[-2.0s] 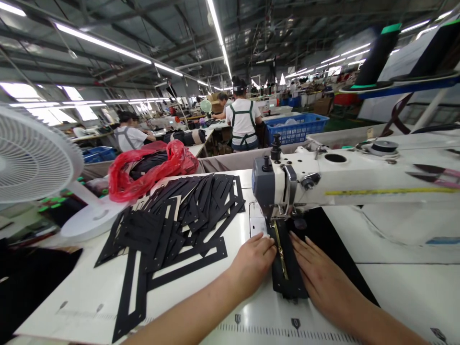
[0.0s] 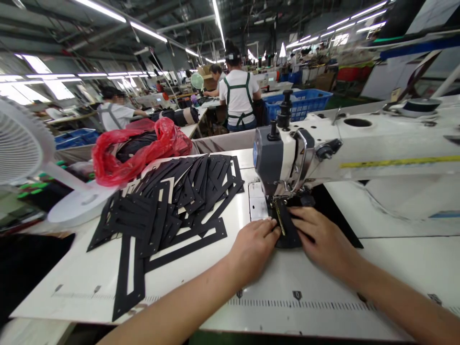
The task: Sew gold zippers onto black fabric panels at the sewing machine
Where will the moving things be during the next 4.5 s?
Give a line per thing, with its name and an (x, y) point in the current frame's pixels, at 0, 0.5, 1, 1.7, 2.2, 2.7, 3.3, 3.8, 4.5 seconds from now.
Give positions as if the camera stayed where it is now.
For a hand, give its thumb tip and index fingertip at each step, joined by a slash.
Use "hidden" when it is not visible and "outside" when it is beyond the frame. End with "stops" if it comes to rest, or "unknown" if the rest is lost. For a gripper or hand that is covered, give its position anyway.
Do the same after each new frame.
black fabric panel with gold zipper: (308, 215) (308, 210) (307, 204) (307, 198) stops
left hand: (276, 235)/(282, 225) (279, 231)/(281, 228) (277, 218)/(277, 218) (272, 216)/(278, 213) (273, 214)/(276, 214) (272, 215)/(277, 215) (271, 213)/(275, 215) (273, 216)/(277, 212) (273, 216)/(276, 213)
right hand: (296, 224)/(285, 219) (303, 235)/(285, 229) (297, 220)/(287, 222) (293, 209)/(285, 211) stops

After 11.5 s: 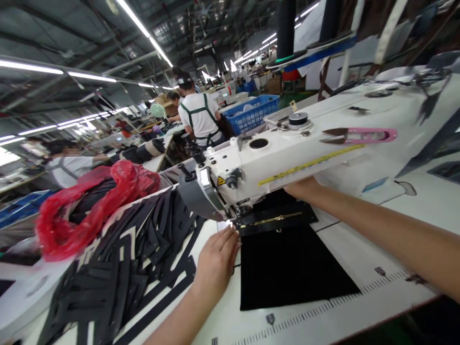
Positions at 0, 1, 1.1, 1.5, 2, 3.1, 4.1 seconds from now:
black fabric panel with gold zipper: (282, 244) (281, 239) (280, 239) (282, 241) (281, 238) (281, 232) (268, 265)
left hand: (240, 246)/(245, 236) (237, 238)/(240, 234) (238, 237)/(240, 233) (238, 237)/(241, 232) (237, 232)/(241, 231) (237, 230)/(240, 230) (250, 267)/(258, 257)

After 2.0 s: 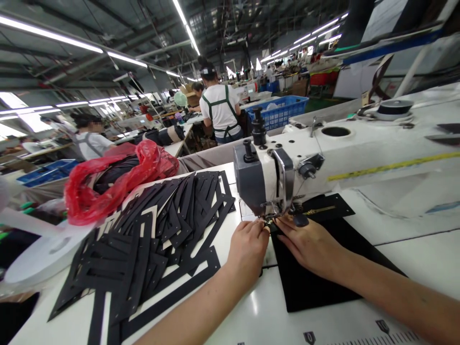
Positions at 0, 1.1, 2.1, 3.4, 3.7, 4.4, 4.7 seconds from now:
black fabric panel with gold zipper: (322, 247) (321, 241) (318, 277) (324, 272) (320, 267) (329, 269) (323, 269)
left hand: (268, 232)/(271, 231) (266, 229)/(268, 229) (287, 273)/(297, 265) (268, 263)/(275, 256) (270, 250)/(271, 248) (271, 250)/(272, 248) (268, 247)/(271, 235)
right hand: (282, 233)/(273, 223) (282, 228)/(271, 217) (342, 274)/(314, 261) (335, 215)/(318, 209) (325, 212)/(313, 202) (316, 205)/(319, 207) (297, 238)/(287, 228)

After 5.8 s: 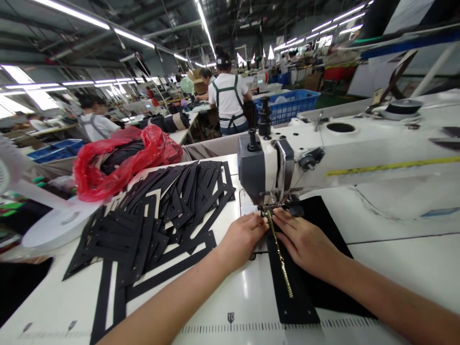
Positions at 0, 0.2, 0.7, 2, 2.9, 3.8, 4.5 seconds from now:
black fabric panel with gold zipper: (308, 257) (307, 253) (307, 247) (300, 233) (294, 224) (293, 218) (300, 217)
left hand: (266, 232)/(272, 228) (266, 238)/(272, 226) (265, 244)/(275, 232) (265, 231)/(272, 227) (265, 234)/(273, 224) (269, 234)/(262, 225) (269, 236)/(271, 238)
right hand: (280, 231)/(269, 217) (282, 237)/(269, 225) (283, 243)/(278, 241) (278, 227)/(266, 214) (276, 213)/(272, 212) (280, 213)/(282, 222) (288, 241)/(273, 232)

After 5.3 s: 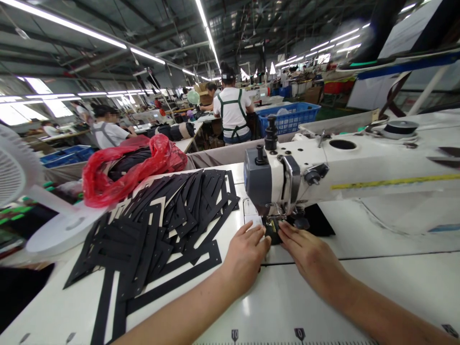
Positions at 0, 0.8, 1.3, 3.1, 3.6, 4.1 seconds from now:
black fabric panel with gold zipper: (300, 220) (294, 219) (297, 219) (332, 252) (324, 252) (317, 265)
left hand: (268, 246)/(273, 240) (267, 236)/(270, 233) (266, 234)/(269, 234) (275, 286)/(288, 280) (332, 313)/(337, 284) (267, 240)/(273, 234)
right hand: (292, 241)/(277, 233) (287, 231)/(277, 228) (287, 230)/(277, 226) unknown

